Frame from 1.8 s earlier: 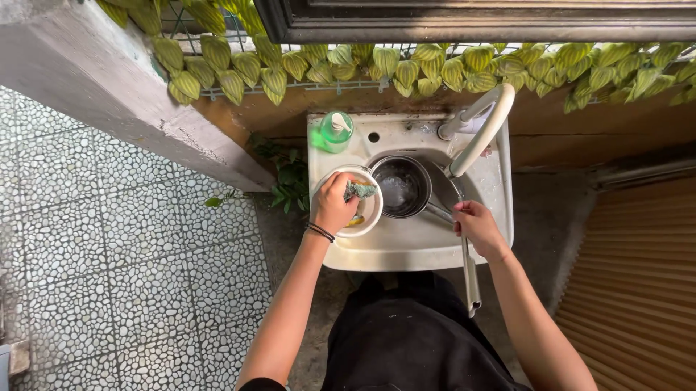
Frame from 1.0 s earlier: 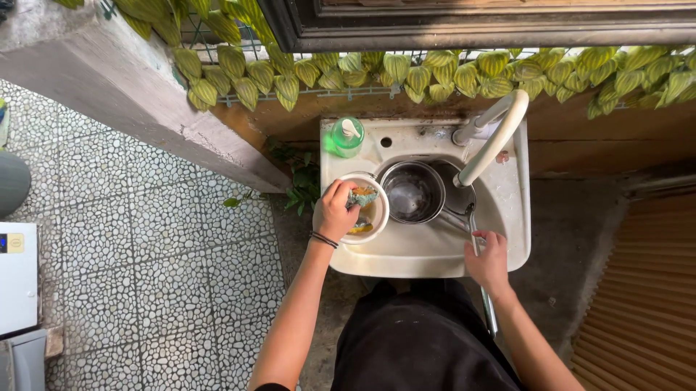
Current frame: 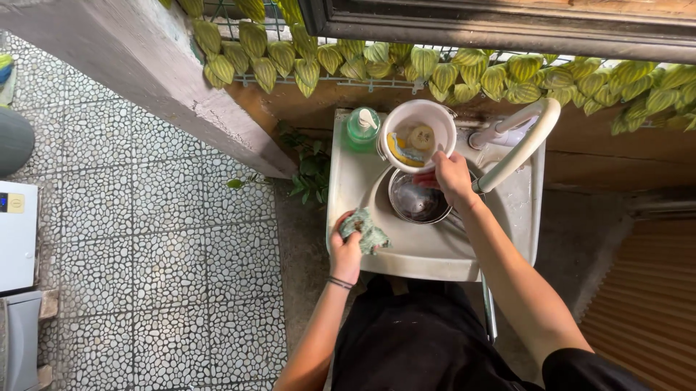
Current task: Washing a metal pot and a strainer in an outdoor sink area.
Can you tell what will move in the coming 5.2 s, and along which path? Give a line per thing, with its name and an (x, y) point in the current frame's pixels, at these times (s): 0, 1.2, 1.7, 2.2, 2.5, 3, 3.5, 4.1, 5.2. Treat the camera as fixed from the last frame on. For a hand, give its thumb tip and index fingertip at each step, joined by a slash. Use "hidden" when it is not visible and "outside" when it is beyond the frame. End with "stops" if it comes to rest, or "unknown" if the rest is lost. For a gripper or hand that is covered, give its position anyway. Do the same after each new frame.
metal saucepan: (419, 197) (419, 197) (419, 197) (419, 197) (419, 197) (426, 192) (423, 190) (421, 197) (463, 193)
worn green scouring pad: (364, 231) (442, 213) (439, 200) (420, 204) (407, 218) (396, 223) (392, 199) (402, 210) (459, 194)
left hand: (358, 234)/(356, 213) (431, 216)/(438, 213) (427, 205)/(427, 201) (420, 208)/(416, 194) (404, 213)/(404, 212) (399, 222)/(395, 214) (396, 203)/(387, 187) (403, 204)/(403, 203) (442, 212)/(439, 202)
right hand: (437, 154)/(426, 158) (441, 219)/(447, 208) (442, 200)/(442, 196) (469, 237)/(490, 219) (469, 237)/(481, 221) (451, 223)/(463, 206) (429, 220)/(441, 209) (435, 225)/(428, 241) (450, 245)/(461, 234)

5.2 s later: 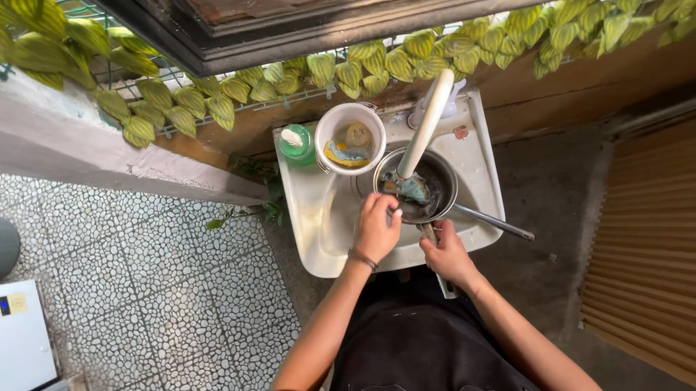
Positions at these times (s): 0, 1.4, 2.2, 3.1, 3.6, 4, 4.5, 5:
white plastic bucket: (350, 139) (350, 139) (348, 135) (349, 187) (311, 202) stops
metal saucepan: (415, 187) (398, 233) (366, 233) (358, 264) (365, 261) (374, 250) (394, 225) (397, 213)
worn green scouring pad: (411, 190) (388, 211) (347, 255) (347, 255) (347, 255) (359, 252) (369, 232) (395, 196)
left hand: (400, 212)/(394, 203) (388, 252)/(386, 264) (363, 253)/(361, 266) (368, 278)/(367, 290) (374, 273)/(375, 284) (380, 259)/(379, 276) (381, 243)/(382, 261) (382, 235)/(383, 251)
right hand: (421, 240)/(430, 225) (384, 212)/(403, 197) (375, 140)/(383, 142) (376, 179)/(374, 171) (342, 194)/(348, 186) (380, 226)/(389, 207) (381, 227)/(380, 214) (395, 215)/(398, 206)

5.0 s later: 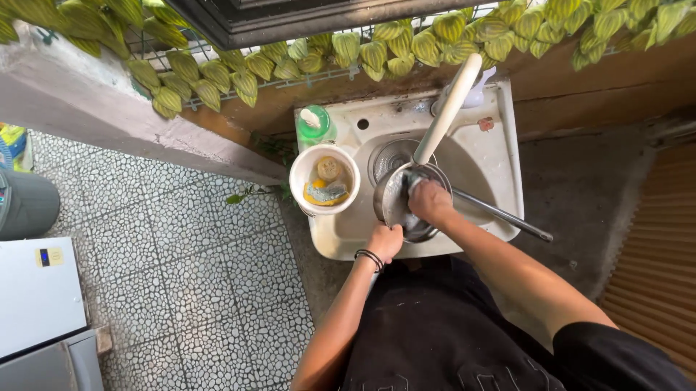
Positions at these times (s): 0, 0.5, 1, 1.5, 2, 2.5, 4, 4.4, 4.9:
metal saucepan: (413, 202) (415, 193) (417, 188) (414, 184) (419, 185) (422, 191) (416, 184) (425, 187) (427, 184)
worn green scouring pad: (414, 186) (410, 206) (413, 201) (421, 186) (418, 187) (411, 204) (424, 179) (434, 184) (444, 183)
left hand: (397, 224)/(396, 241) (400, 217)/(401, 227) (405, 216)/(402, 220) (406, 211)/(404, 220) (408, 209)/(395, 209) (406, 216)/(402, 219) (410, 214)/(411, 232) (421, 218)/(423, 228) (428, 217)/(425, 224)
right hand: (413, 206)/(417, 198) (417, 211)/(400, 203) (410, 217)/(408, 210) (420, 197)/(424, 193) (423, 200)/(425, 196) (420, 211)/(423, 207) (419, 201)/(427, 174) (431, 191)/(419, 165) (439, 194)/(420, 166)

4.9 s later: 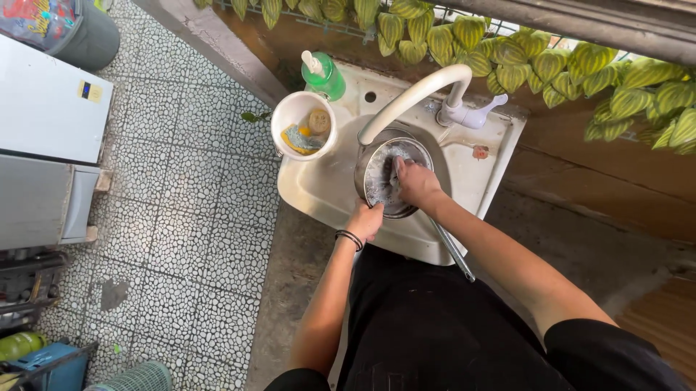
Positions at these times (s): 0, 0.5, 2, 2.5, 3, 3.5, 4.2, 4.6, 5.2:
metal saucepan: (394, 175) (398, 175) (382, 191) (382, 188) (380, 187) (379, 187) (379, 185) stops
worn green scouring pad: (391, 174) (393, 179) (384, 197) stops
left hand: (379, 204)/(375, 210) (380, 199)/(374, 205) (363, 203)/(356, 214) (362, 203)/(358, 213) (360, 202)/(355, 212) (360, 203)/(355, 212) (359, 202)/(355, 211) stops
right hand: (405, 190)/(401, 158) (399, 194)/(408, 166) (389, 209)/(400, 193) (386, 210)/(398, 197) (379, 211)/(391, 201) (388, 207)/(396, 195) (387, 206)/(396, 194) (385, 207)/(394, 196) (377, 208)/(387, 200)

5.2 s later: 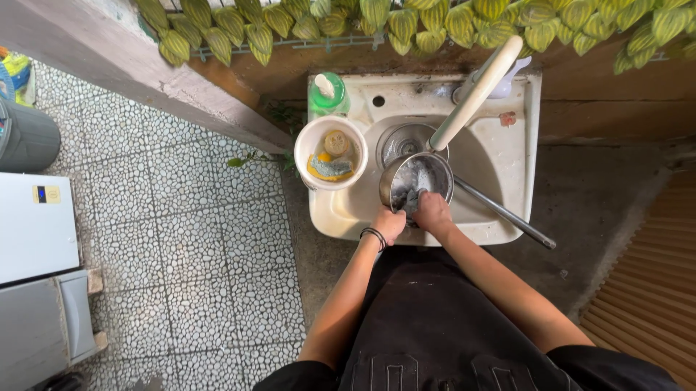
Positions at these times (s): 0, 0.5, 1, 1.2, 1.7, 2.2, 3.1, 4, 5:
worn green scouring pad: (413, 201) (410, 203) (405, 203) (404, 201) (404, 210) (412, 193) (399, 178) (416, 177) (415, 160)
left hand: (402, 210)/(399, 219) (402, 212)/(399, 219) (400, 211)/(398, 221) (400, 211)/(397, 222) (398, 213)/(396, 225) (396, 212)/(393, 222) (396, 215)/(393, 231) (403, 208)/(382, 205) (406, 200)/(381, 195)
right hand: (416, 212)/(422, 201) (417, 212)/(420, 204) (416, 211)/(417, 204) (413, 211)/(414, 198) (407, 215)/(399, 193) (417, 201)/(417, 197) (390, 185)/(410, 164) (405, 186)/(414, 174) (419, 171)/(425, 168)

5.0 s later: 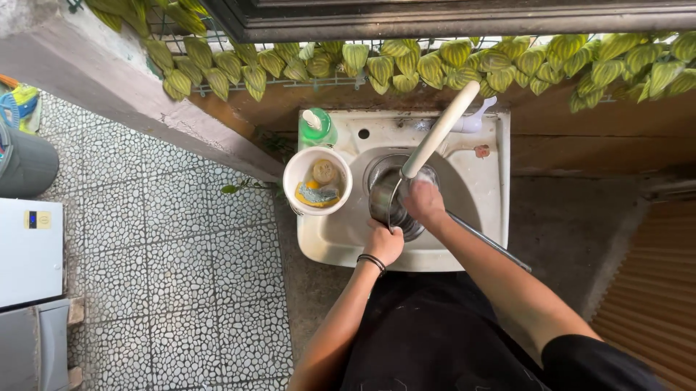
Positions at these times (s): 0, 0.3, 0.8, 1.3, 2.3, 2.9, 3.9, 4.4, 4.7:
metal saucepan: (400, 204) (405, 204) (419, 197) (418, 183) (425, 196) (413, 194) (410, 180) (410, 185) (393, 185)
worn green scouring pad: (405, 190) (403, 201) hidden hidden (423, 198) (422, 197) (453, 199) (443, 216) (441, 210)
left hand: (395, 229)/(372, 223) (396, 228)/(374, 220) (403, 234)/(382, 193) (410, 219)/(406, 216) (412, 221)/(410, 206) (406, 229)/(408, 210) (437, 217)/(433, 204) (435, 203)/(432, 200) (427, 201)/(446, 206)
right hand: (409, 201)/(414, 198) (398, 214)/(394, 204) (444, 172)/(411, 174) (450, 177)/(427, 170) (412, 197)/(418, 188) (412, 195)/(416, 182) (443, 192)/(433, 189) (434, 223)/(436, 215) (429, 214)/(433, 220)

